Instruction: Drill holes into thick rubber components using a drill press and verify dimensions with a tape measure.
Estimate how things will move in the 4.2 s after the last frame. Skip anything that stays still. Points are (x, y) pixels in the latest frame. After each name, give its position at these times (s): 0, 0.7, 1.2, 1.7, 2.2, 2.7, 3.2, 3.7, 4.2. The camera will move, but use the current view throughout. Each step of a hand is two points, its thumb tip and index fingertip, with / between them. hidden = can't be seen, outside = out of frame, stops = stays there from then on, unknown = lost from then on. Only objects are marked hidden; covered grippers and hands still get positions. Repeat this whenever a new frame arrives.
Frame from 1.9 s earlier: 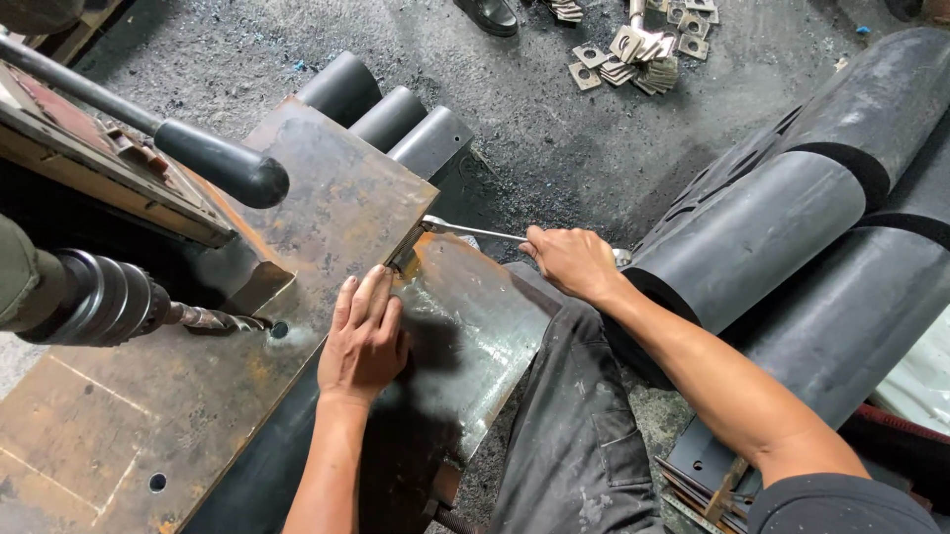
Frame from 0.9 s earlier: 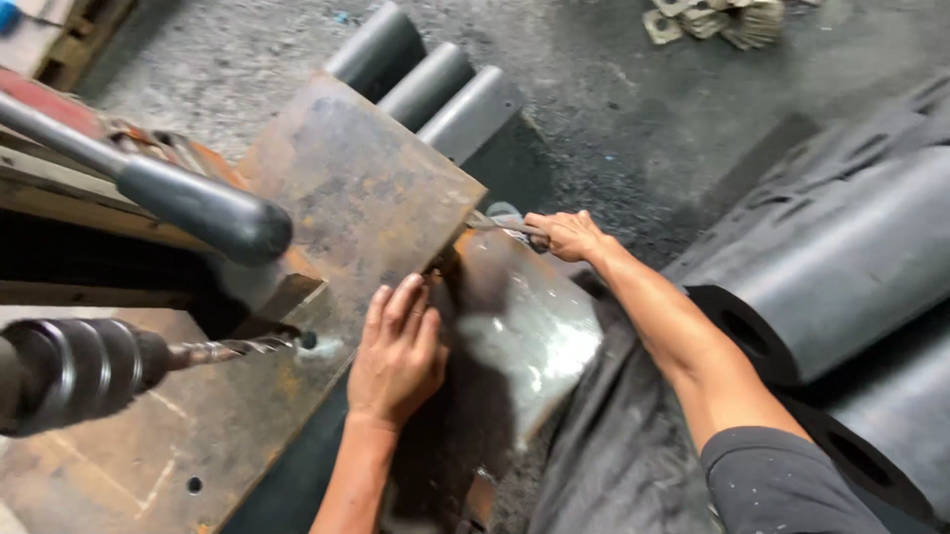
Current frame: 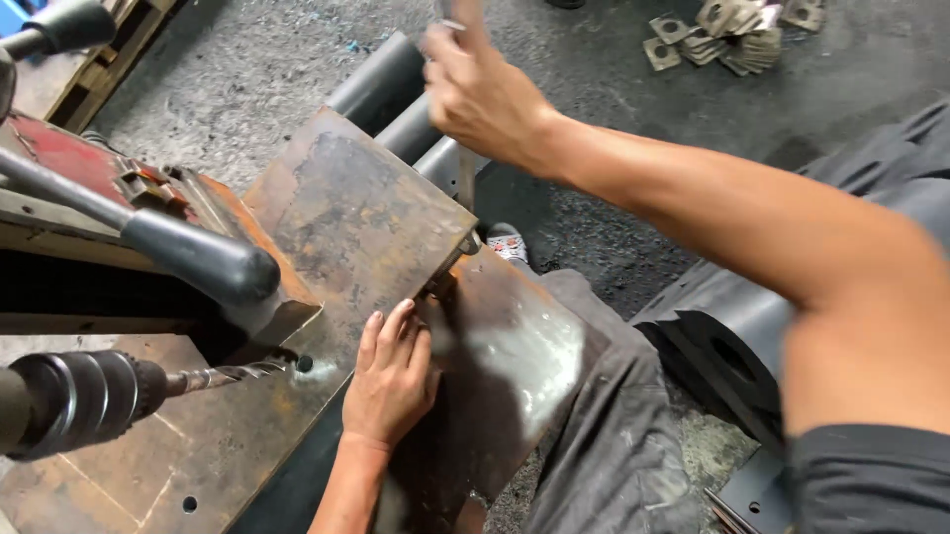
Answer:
silver combination wrench: (445, 18) (491, 193) (557, 217) (510, 295) (483, 292) (500, 302) stops
steel clamping bolt: (450, 267) (449, 269) (434, 272) (431, 269) (431, 269) (435, 266) (432, 269) (428, 271) (428, 277)
left hand: (434, 366)/(422, 328) (429, 364)/(414, 333) (426, 370)/(410, 342) (418, 358)/(404, 337) (421, 361)/(406, 338) (421, 363)/(405, 342) (419, 364)/(402, 340) (415, 360)/(401, 343) (421, 360)/(399, 328)
right hand: (458, 96)/(479, 83) (510, 172)/(509, 172) (557, 228)/(575, 212) (521, 308)/(533, 282) (475, 277)/(491, 267) (449, 230)/(460, 230) (451, 227)/(454, 240) (449, 225)/(452, 239) (441, 284)/(440, 280)

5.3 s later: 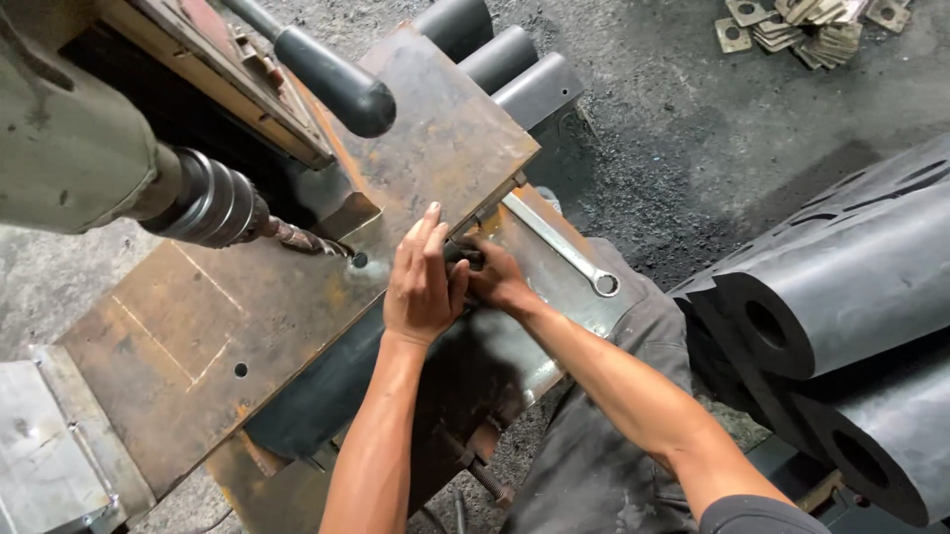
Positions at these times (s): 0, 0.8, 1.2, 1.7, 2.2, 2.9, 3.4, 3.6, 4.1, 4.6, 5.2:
steel plate with welded square tube: (463, 255) (463, 273) (486, 306) (485, 324) (492, 336) (478, 333) (480, 333) (465, 333) (418, 493) (165, 431) (148, 406)
left hand: (465, 260)/(443, 225) (478, 265)/(443, 222) (475, 267)/(449, 230) (482, 367)/(453, 356) (497, 362)/(471, 374) (482, 359)/(469, 359) (487, 359)/(476, 368) (477, 358)/(471, 360) (410, 494)/(428, 478) (177, 452)/(217, 436) (142, 442)/(186, 431)
right hand: (450, 268)/(458, 240) (479, 283)/(468, 250) (505, 310)/(482, 274) (499, 334)/(502, 298) (596, 325)/(593, 307) (615, 301)/(618, 292) (608, 300)/(610, 288) (607, 301)/(607, 290) (631, 274)/(629, 270) (622, 281)/(625, 276) (609, 282)/(613, 279)

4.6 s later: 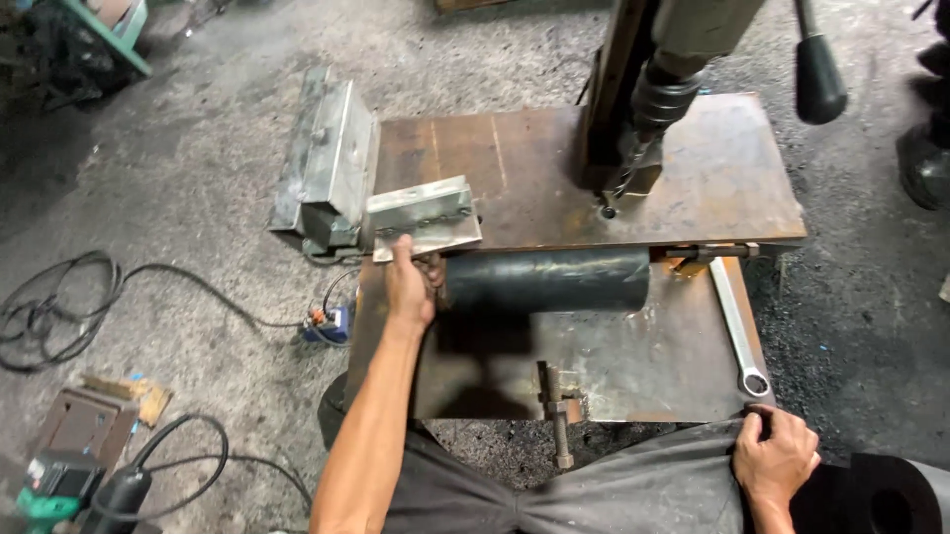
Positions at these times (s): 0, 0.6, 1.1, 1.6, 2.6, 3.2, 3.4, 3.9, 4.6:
steel plate with welded square tube: (425, 217) (415, 196) (420, 187) (423, 185) (431, 187) stops
thick black rubber component: (546, 282) (546, 282) (546, 282) (545, 260) (599, 311) (618, 309) (612, 306) (614, 305) (640, 324)
left hand: (406, 235)/(429, 250) (386, 213)/(404, 232) (407, 218)/(411, 245) (405, 210)/(410, 242) (447, 259)/(436, 265) (534, 289)/(512, 278) (535, 288)/(516, 272) (524, 294)/(504, 284) (562, 304)/(551, 288)
right hand: (756, 412)/(759, 412) (747, 403)/(749, 404) (727, 386)/(731, 387) (624, 259)/(633, 258) (662, 373)/(678, 364) (682, 375)/(689, 357) (681, 368)/(685, 355) (687, 360)/(689, 346) (716, 377)/(713, 386)

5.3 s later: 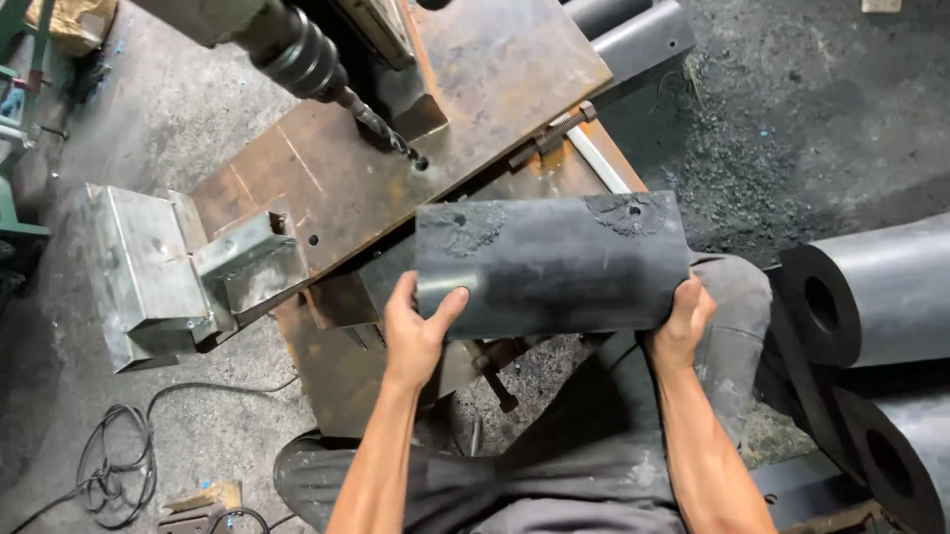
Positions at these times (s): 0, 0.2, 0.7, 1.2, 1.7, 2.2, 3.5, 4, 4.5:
thick black rubber component: (551, 264) (524, 251) (517, 260) (549, 273) (562, 276) (562, 270) (545, 262) stops
measuring tape strip: hidden hidden hidden hidden hidden hidden outside (683, 485) (601, 367)
left hand: (463, 291)/(449, 275) (498, 272)/(456, 250) (527, 286)/(466, 269) (457, 308)/(442, 272) (474, 282)/(460, 263) (471, 287)/(458, 265) (536, 328)/(548, 317) (491, 364)/(495, 350) (402, 327)/(432, 305)
right hand: (689, 284)/(661, 286) (645, 279)/(633, 306) (640, 260)/(610, 289) (661, 276)/(649, 273) (644, 291)/(654, 277) (550, 293)/(572, 258) outside unknown

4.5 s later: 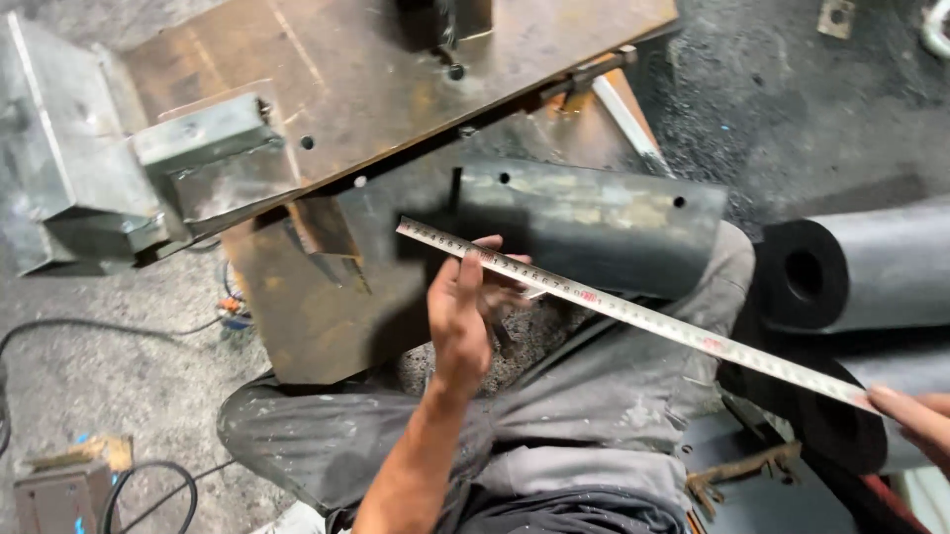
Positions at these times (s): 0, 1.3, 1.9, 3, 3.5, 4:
measuring tape strip: (638, 316) (584, 221) (587, 217) (585, 216) stops
left hand: (472, 260)/(495, 239) (446, 191)/(458, 203) (447, 191)/(457, 199) (445, 192)/(455, 197) (447, 191)/(458, 197) (444, 186)/(450, 196)
right hand: (867, 380)/(852, 397) (774, 232)/(756, 244) (760, 226)/(749, 248) (750, 224)/(735, 224) (746, 224)/(732, 223) (745, 213)/(726, 236)

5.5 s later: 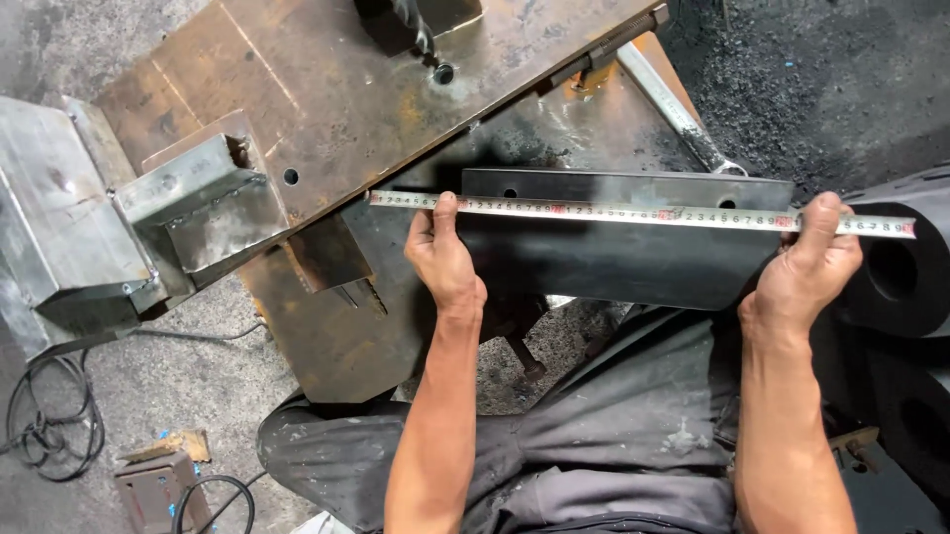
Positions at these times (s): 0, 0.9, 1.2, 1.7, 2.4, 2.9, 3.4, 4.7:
thick black rubber component: (623, 237) (626, 228) (639, 226) (659, 242) stops
measuring tape strip: (641, 214) (625, 211) (635, 210) (643, 248) (794, 490) (739, 435) (738, 413) (717, 468)
left hand: (444, 197)/(455, 206) (443, 193)/(455, 200) (444, 191)/(458, 203) (442, 228)/(455, 231) (703, 402)/(708, 406) (733, 374)/(723, 381) (717, 390)/(718, 377) (587, 388)/(587, 371)
right hand: (833, 196)/(804, 230) (822, 196)/(799, 221) (827, 195)/(801, 227) (860, 238)/(820, 263) outside (741, 470)/(731, 460) (754, 447)/(743, 435) outside

